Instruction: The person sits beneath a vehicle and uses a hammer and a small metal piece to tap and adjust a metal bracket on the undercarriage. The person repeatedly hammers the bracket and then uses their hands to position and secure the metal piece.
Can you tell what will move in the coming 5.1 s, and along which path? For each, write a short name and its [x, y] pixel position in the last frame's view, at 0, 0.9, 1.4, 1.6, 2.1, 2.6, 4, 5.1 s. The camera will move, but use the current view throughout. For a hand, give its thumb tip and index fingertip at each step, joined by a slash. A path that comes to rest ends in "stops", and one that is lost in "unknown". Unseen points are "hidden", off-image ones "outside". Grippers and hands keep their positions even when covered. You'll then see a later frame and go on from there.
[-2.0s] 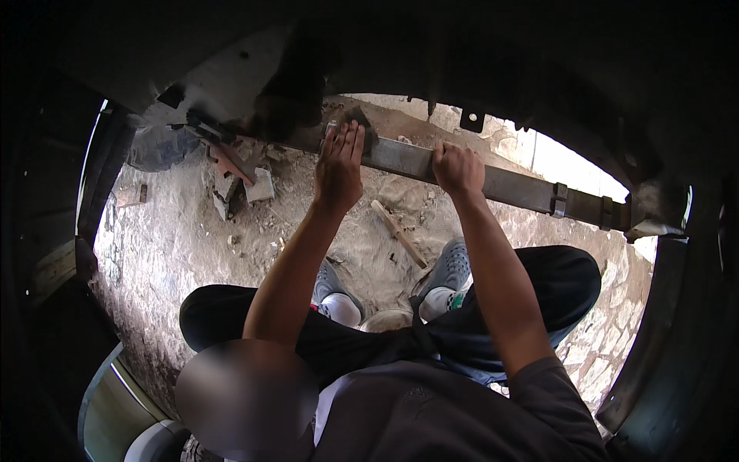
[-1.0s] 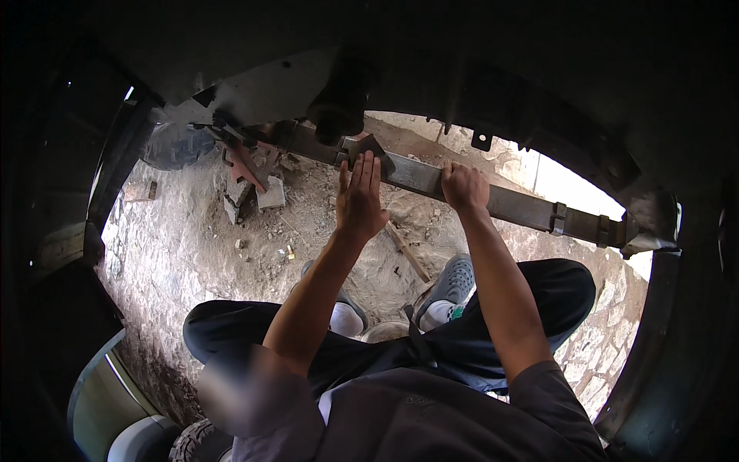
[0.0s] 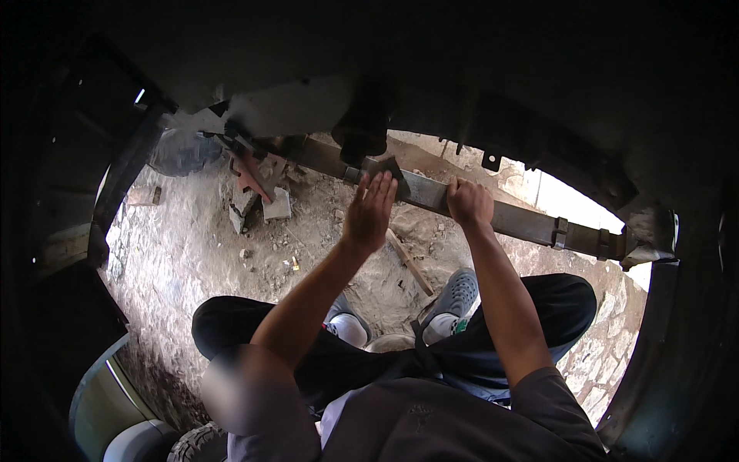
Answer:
dark sandpaper piece: [387, 174] [377, 154] [379, 156] [384, 179] [369, 235] [370, 235] [392, 189] [368, 168]
left hand: [382, 204]/[389, 173] [374, 195]/[383, 162] [381, 188]/[386, 160] [383, 205]/[389, 182] [369, 249]/[370, 230] [357, 236]/[361, 232] [371, 234]/[374, 230] [370, 237]/[373, 230]
right hand: [453, 178]/[456, 187] [450, 177]/[451, 189] [449, 179]/[452, 191] [451, 179]/[454, 188] [452, 180]/[453, 184] [382, 231]/[376, 225] [382, 190]/[387, 190] [369, 172]/[368, 166]

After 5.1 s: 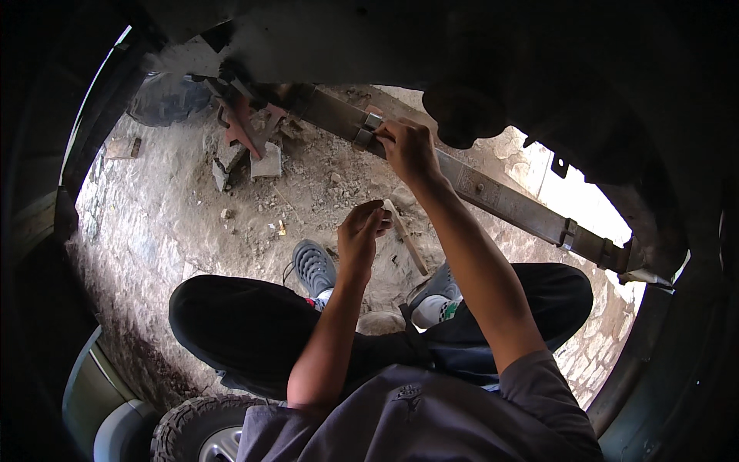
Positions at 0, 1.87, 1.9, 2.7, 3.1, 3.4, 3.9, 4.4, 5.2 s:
dark sandpaper piece: [382, 133] [399, 125] [399, 125] [400, 136] [403, 124] [395, 120] [393, 126] [390, 130] [394, 124]
right hand: [382, 138]/[383, 130] [387, 127]/[396, 129] [386, 128]/[396, 130] [387, 136]/[399, 136] [395, 126]/[399, 121] [389, 119]/[394, 114] [386, 122]/[391, 118] [388, 124]/[392, 119] [384, 127]/[389, 125]

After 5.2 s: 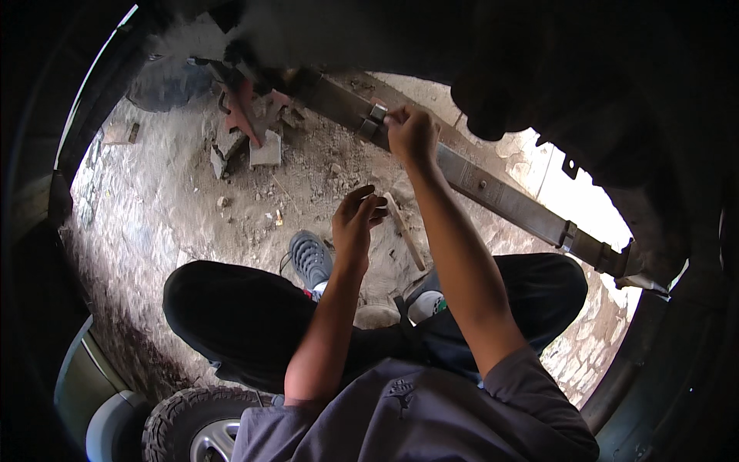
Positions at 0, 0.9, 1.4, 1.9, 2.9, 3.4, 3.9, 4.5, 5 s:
dark sandpaper piece: [395, 117] [384, 132] [392, 119] [393, 118] [390, 120] [392, 121] [389, 125] [368, 196] [406, 191]
left hand: [367, 193]/[369, 185] [360, 127]/[352, 148] [362, 127]/[351, 147] [359, 129]/[349, 154] [361, 130]/[343, 148] [362, 132]/[344, 150] stops
right hand: [385, 119]/[390, 117] [377, 132]/[386, 132] [386, 120]/[392, 116] [385, 120]/[391, 115] [380, 124]/[387, 122] [387, 118]/[392, 115] [383, 122]/[390, 118] [362, 198]/[369, 193] [393, 191]/[397, 182]

